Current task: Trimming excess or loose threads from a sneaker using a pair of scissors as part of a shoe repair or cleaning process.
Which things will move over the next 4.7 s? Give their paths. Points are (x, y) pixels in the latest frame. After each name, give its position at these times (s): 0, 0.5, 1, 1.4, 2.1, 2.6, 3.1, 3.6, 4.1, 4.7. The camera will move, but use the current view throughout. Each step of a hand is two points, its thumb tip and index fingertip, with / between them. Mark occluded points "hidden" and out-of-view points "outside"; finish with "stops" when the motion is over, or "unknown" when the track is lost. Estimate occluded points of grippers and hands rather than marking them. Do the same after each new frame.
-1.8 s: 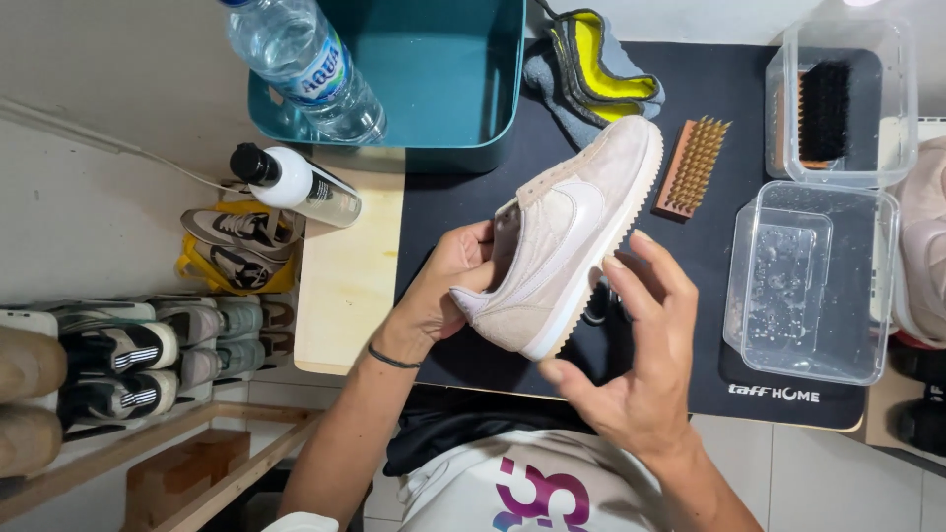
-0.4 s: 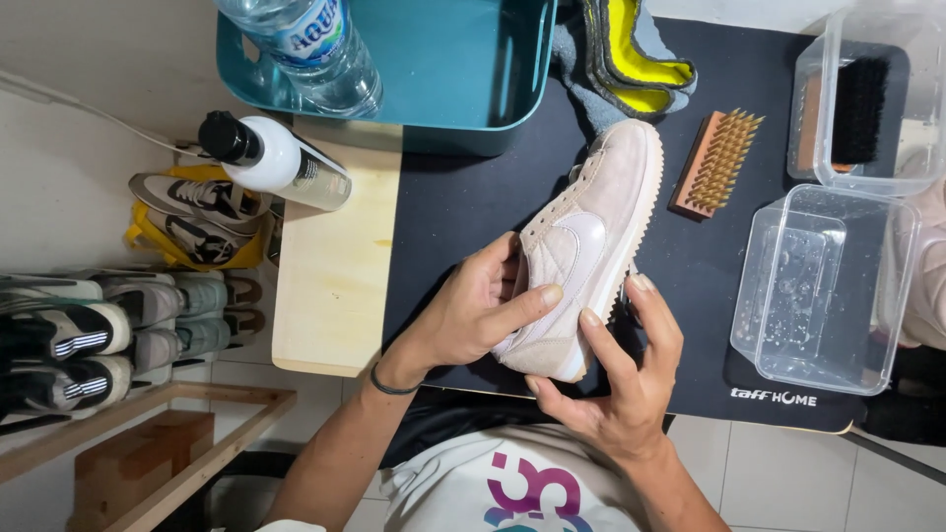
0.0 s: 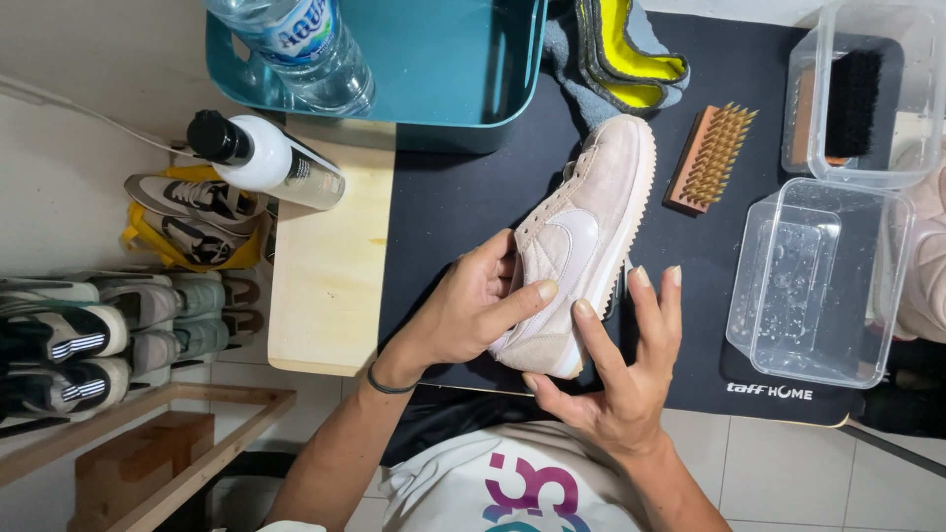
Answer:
pale pink sneaker without laces: (578, 245) (584, 248) (587, 251) (589, 254) (592, 256) (596, 256) (617, 265) (650, 280) (649, 282) (636, 286)
left hand: (552, 290)/(552, 262) (553, 294)/(535, 280) (558, 300)/(519, 288) (563, 303)/(525, 288) (564, 304)/(531, 288) (566, 306)/(539, 288) (578, 325)/(568, 282) (607, 337)/(599, 285) (712, 284)/(709, 90) (692, 222)/(679, 123)
right hand: (529, 374)/(581, 310) (536, 372)/(566, 325) (542, 378)/(572, 316) (541, 379)/(580, 310) (540, 382)/(593, 299) (540, 386)/(605, 289) (642, 324)/(708, 250) (728, 239)/(715, 152) (744, 242)/(696, 155) (722, 250)/(660, 170)

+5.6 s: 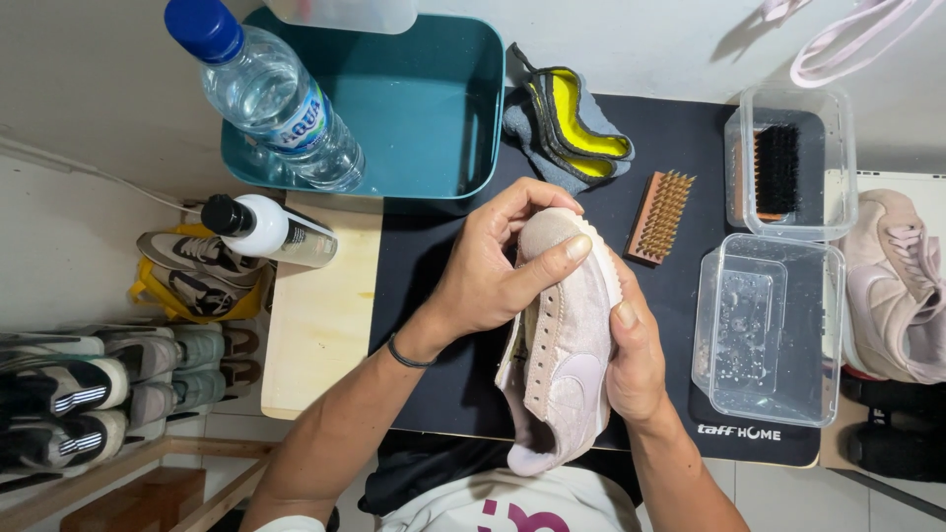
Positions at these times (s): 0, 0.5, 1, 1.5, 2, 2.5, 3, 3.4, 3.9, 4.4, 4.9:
pale pink sneaker without laces: (563, 340) (560, 342) (592, 291) (621, 237) (648, 238) (695, 191) (744, 160) (734, 151) (739, 131) (737, 106) (724, 143)
left hand: (584, 245)/(577, 208) (570, 220)/(577, 205) (572, 227)/(574, 179) (649, 187)/(603, 212) (732, 117)/(687, 153) (799, 30)/(731, 92) outside/(784, 50) outside/(802, 38) outside/(789, 32) (782, 10)/(745, 43) (777, 37)/(766, 40)
right hand: (618, 302)/(590, 234) (611, 299)/(583, 233) (661, 233)/(636, 171) (726, 154)/(687, 85) (827, 69)/outside outside outside outside outside outside outside

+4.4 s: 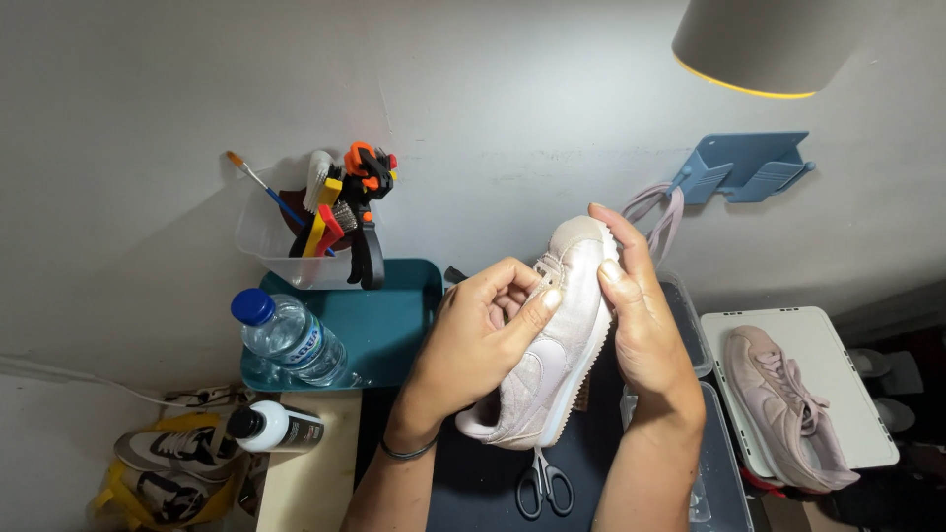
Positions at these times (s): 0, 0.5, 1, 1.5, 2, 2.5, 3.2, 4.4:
pale pink sneaker without laces: (553, 334) (554, 352) (563, 317) (564, 309) (557, 307) (559, 301) (562, 303) (550, 312)
left hand: (552, 297)/(545, 307) (558, 305)/(561, 299) (548, 309)/(562, 271) (539, 297)/(556, 262) (527, 294)/(544, 256) (536, 298)/(552, 265) (547, 305)/(560, 244) (531, 283)/(552, 249)
right hand: (617, 264)/(604, 209) (622, 263)/(599, 208) (640, 248)/(614, 192) (642, 249)/(621, 189) (632, 259)/(621, 193) (628, 269)/(624, 197) (630, 253)/(615, 196) (539, 486)/(567, 491)

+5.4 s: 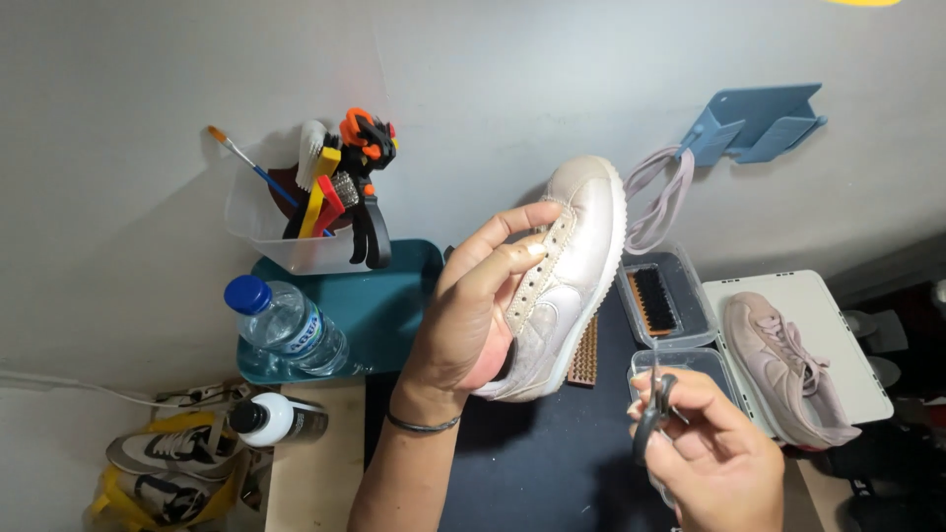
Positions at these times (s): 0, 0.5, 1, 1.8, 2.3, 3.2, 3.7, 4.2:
pale pink sneaker without laces: (565, 281) (559, 258) (572, 248) (576, 246) (579, 261) stops
scissors with dark gray handles: (655, 398) (695, 222) (657, 258) (617, 285) (632, 287) stops
left hand: (533, 246)/(559, 211) (537, 239)/(558, 188) (550, 239)/(569, 188) (559, 242)/(556, 202) (562, 251)/(556, 204) (567, 253)/(565, 208) stops
right hand: (635, 430)/(649, 399) (641, 242)/(652, 249) (607, 303)/(637, 288) (592, 325)/(635, 325) (603, 330)/(643, 332) (607, 331)/(643, 335) (613, 328)/(647, 338) (614, 324)/(646, 341)

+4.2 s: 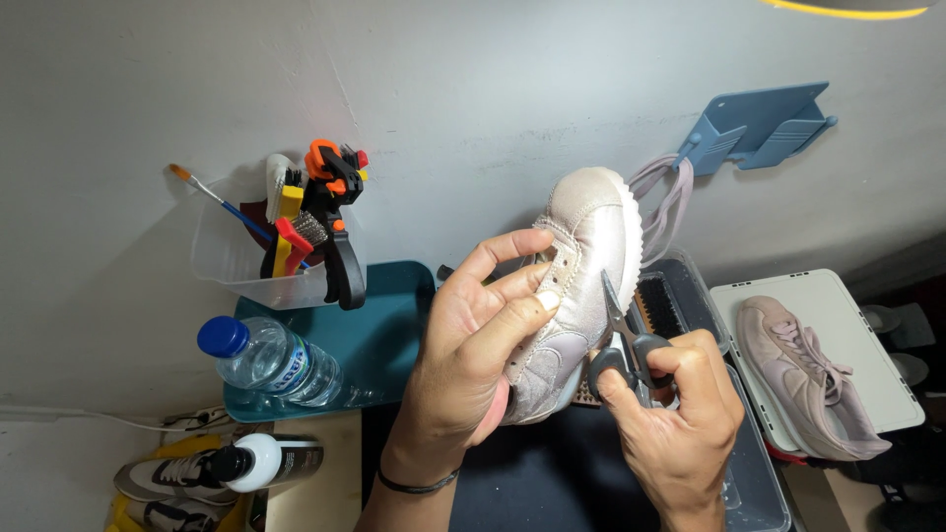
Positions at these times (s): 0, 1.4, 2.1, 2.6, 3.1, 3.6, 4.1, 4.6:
pale pink sneaker without laces: (572, 299) (576, 314) (580, 310) (580, 308) (581, 308) (582, 306) (576, 320) (586, 335)
scissors with dark gray handles: (621, 331) (670, 281) (637, 350) (628, 344) (629, 342) (631, 341) (686, 356) (712, 330)
left hand: (550, 300)/(551, 243) (555, 307)/(547, 222) (547, 307)/(546, 223) (548, 312)/(549, 226) (553, 315)/(554, 226) (551, 319)/(556, 225) (545, 316)/(546, 223) (570, 325)/(572, 239)
right hand: (611, 359)/(647, 379) (619, 314)/(655, 290) (606, 377)/(652, 382) (597, 371)/(642, 384) (604, 367)/(644, 382) (613, 366)/(646, 382) (635, 371)/(665, 351) (618, 338)/(702, 304)

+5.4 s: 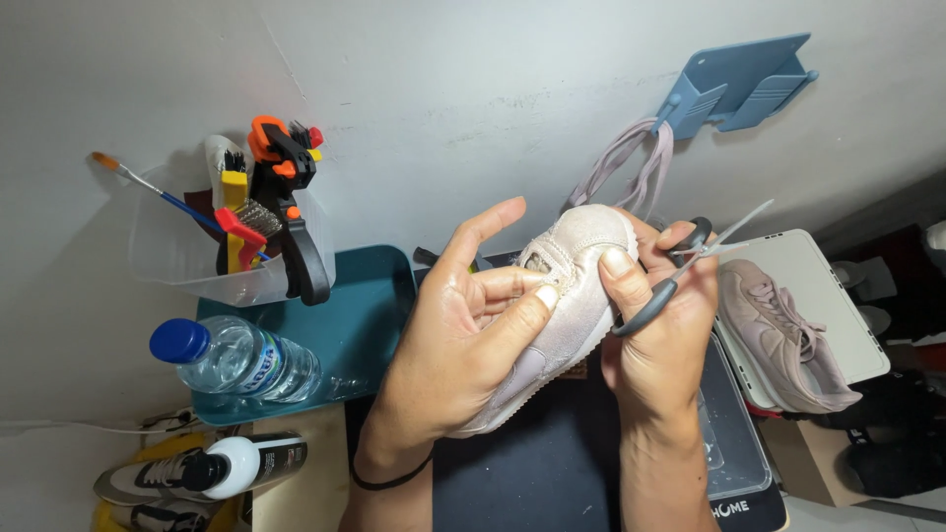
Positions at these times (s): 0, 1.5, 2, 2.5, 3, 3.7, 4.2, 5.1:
pale pink sneaker without laces: (554, 318) (543, 310) (548, 311) (547, 317) (550, 321) (542, 337) (530, 330) (524, 323)
scissors with dark gray handles: (686, 262) (695, 261) (703, 265) (706, 265) (714, 261) (705, 252) (718, 298) (637, 353)
left hand: (549, 294)/(527, 205) (588, 298)/(524, 217) (579, 327)/(545, 223) (569, 337)/(552, 228) (563, 340)/(561, 241) (537, 329)/(562, 252) (521, 314)/(543, 237) (507, 293)/(529, 226)
right hand: (613, 257)/(662, 244) (625, 261)/(653, 256) (633, 265)/(660, 257) (639, 263)/(663, 257) (648, 258)/(669, 253) (645, 246)/(648, 244) (623, 294)/(662, 223) (585, 391)/(625, 359)

